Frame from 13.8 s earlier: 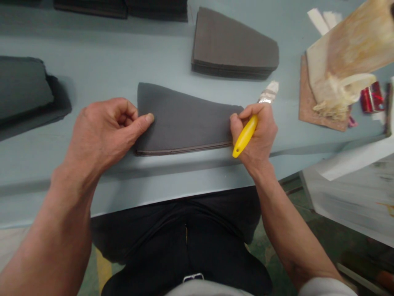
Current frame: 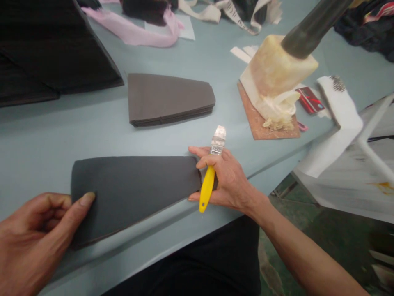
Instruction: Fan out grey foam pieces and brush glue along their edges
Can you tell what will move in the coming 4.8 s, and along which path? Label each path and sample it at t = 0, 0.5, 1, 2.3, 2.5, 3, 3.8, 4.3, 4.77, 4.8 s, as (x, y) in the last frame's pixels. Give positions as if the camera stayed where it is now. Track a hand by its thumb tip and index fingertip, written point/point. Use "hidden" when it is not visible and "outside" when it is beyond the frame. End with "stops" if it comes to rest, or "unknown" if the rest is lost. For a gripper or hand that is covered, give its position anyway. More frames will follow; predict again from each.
tapered grey foam piece: (135, 193) (139, 186) (146, 179) (151, 174) stops
right hand: (187, 201)/(194, 169) (188, 200)/(195, 170) (188, 198)/(196, 171) (187, 195)/(195, 169) stops

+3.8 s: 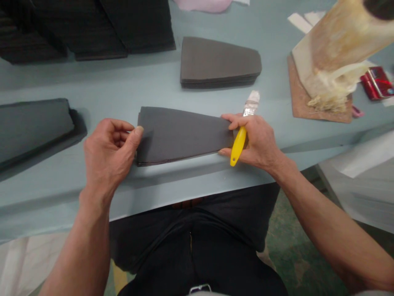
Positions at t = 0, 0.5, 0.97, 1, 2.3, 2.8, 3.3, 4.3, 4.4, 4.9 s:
yellow-handled glue brush: (243, 130) (243, 130) (243, 131) (243, 131) (242, 131) (242, 131) (243, 129) (209, 135) stops
left hand: (140, 132)/(133, 134) (139, 133)/(132, 135) (134, 132)/(131, 137) (134, 132)/(131, 137) (157, 101)/(155, 104) (187, 113)/(185, 108) (190, 115)/(185, 115) stops
right hand: (217, 153)/(228, 131) (215, 153)/(228, 131) (215, 152)/(228, 131) (215, 152)/(228, 131) (215, 153)/(227, 131) (215, 153)/(227, 130) (215, 153)/(227, 131) (184, 161)/(192, 138) (182, 161)/(190, 138) (179, 161)/(191, 136)

